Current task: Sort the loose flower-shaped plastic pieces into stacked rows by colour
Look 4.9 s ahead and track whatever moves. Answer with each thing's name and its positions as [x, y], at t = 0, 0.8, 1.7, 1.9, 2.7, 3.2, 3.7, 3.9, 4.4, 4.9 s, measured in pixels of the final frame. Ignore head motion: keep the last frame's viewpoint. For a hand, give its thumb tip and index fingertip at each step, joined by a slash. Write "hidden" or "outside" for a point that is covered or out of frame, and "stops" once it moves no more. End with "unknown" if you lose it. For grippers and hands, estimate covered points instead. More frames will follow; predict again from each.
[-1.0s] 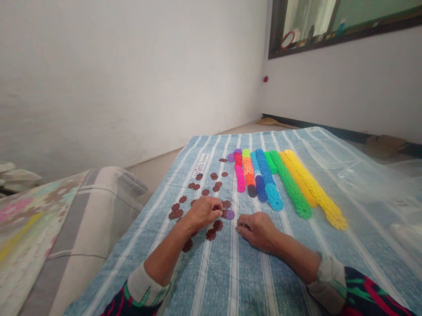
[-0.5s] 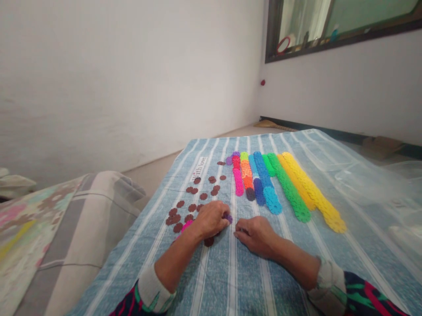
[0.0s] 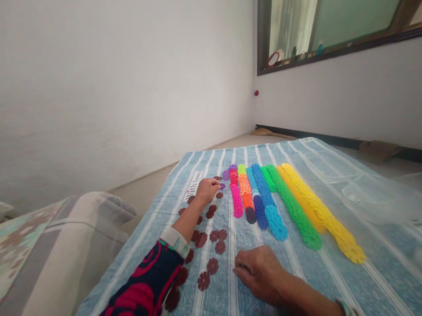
purple flower piece: [222, 186] [227, 178] stops
pink flower piece: hidden hidden [182, 265] [183, 263] [219, 237] [240, 214] stops
pink flower piece: hidden hidden hidden hidden hidden hidden [180, 266] [180, 266] [180, 266] [202, 244]
left hand: [219, 187]/[222, 188] [216, 179]/[218, 179] [178, 268]/[175, 277] [182, 266]/[177, 273] [216, 234]/[216, 240] [236, 213]/[237, 217] [200, 231]/[202, 235] [180, 254]/[181, 258] [176, 271]/[175, 272] [201, 245]/[194, 246]

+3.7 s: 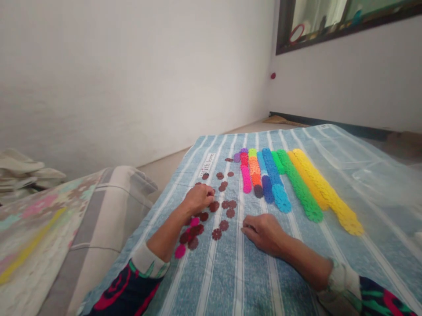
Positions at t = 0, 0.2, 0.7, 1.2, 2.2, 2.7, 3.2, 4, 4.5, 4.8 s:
pink flower piece: [195, 222] [195, 222] [195, 222] [213, 207] [245, 190] stops
left hand: [211, 199]/[213, 202] [195, 214]/[195, 217] [191, 225]/[191, 225] [213, 207]/[206, 208] [218, 196]/[216, 198] [191, 225]/[191, 228] [211, 195]/[213, 196] [220, 193]/[218, 191] [220, 189]/[218, 191] [221, 185]/[219, 187]

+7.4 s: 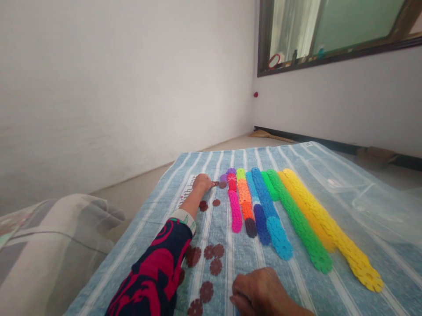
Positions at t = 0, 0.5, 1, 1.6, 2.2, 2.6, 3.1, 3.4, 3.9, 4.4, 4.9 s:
brown flower piece: [216, 203] [216, 203] [216, 203] [216, 203] [216, 203] [216, 203] [217, 204] [222, 188] stops
left hand: [213, 185]/[211, 185] [218, 183]/[216, 183] [215, 183]/[216, 182] [215, 186]/[213, 185] [222, 186]/[221, 186] [216, 197]/[216, 198] [216, 205]/[215, 203] [219, 190]/[219, 190] [219, 187]/[220, 183] [221, 189]/[223, 184] [212, 193]/[214, 189]

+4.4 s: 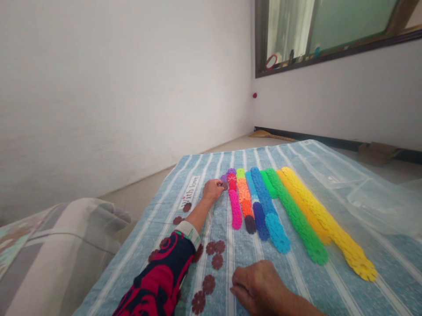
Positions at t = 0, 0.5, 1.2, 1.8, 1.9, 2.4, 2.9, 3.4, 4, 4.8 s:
brown flower piece: hidden hidden [205, 206] [206, 206] [206, 207] [224, 187] [224, 186] [224, 186] hidden hidden
brown flower piece: hidden hidden hidden hidden hidden hidden [205, 207] [207, 207] [224, 188] [224, 187]
left hand: [222, 188]/[224, 184] [213, 192]/[215, 189] [201, 211]/[203, 210] [206, 207]/[206, 206] [205, 208]/[204, 207] [219, 189]/[222, 188] [215, 190]/[217, 188] [206, 211]/[205, 209] [220, 191]/[222, 190] [222, 193]/[220, 191]

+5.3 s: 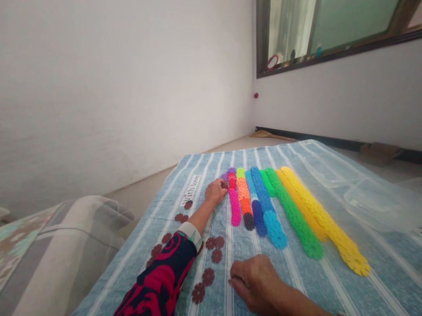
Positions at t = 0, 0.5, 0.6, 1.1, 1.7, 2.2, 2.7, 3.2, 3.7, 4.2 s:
brown flower piece: [188, 205] [188, 205] [188, 205] [188, 205] [188, 205] [188, 205] [189, 205] [189, 206] [211, 193] [225, 186]
left hand: [225, 191]/[225, 186] [226, 191]/[230, 187] [226, 191]/[231, 189] [227, 189]/[229, 185] [225, 189]/[224, 189] [224, 189]/[224, 188] [202, 192]/[203, 190] [189, 208]/[186, 209] [209, 193]/[210, 194] [222, 188]/[226, 188]

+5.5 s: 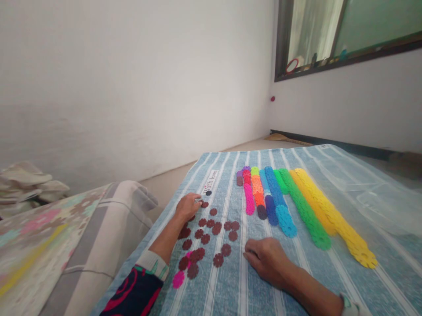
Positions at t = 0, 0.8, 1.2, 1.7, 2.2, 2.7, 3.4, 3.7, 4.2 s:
brown flower piece: [213, 212] [213, 212] [213, 212] [213, 212] [213, 213] [213, 214] [241, 182] [241, 183] hidden
left hand: [200, 202]/[202, 199] [197, 215]/[203, 211] [198, 214]/[202, 211] [198, 217]/[201, 209] stops
right hand: [248, 254]/[250, 258] [249, 254]/[251, 258] [250, 254]/[252, 260] [248, 254]/[252, 261] [214, 215]/[216, 215] [214, 214]/[212, 213] [239, 183]/[241, 180] [238, 184]/[240, 180] [227, 194]/[227, 194]

